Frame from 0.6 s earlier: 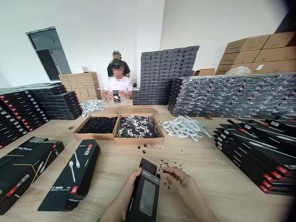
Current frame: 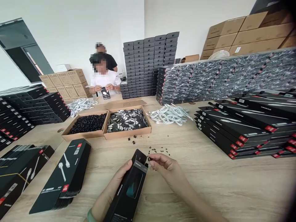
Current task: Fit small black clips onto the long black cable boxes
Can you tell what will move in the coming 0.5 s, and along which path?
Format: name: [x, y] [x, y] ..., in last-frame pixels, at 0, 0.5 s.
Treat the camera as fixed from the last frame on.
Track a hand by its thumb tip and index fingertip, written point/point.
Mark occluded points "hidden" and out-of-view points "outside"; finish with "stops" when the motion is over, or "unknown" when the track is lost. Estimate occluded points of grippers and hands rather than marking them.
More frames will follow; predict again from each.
long black cable box: [129, 192] [133, 197]
left hand: [133, 160]/[142, 161] [138, 169]/[146, 164]

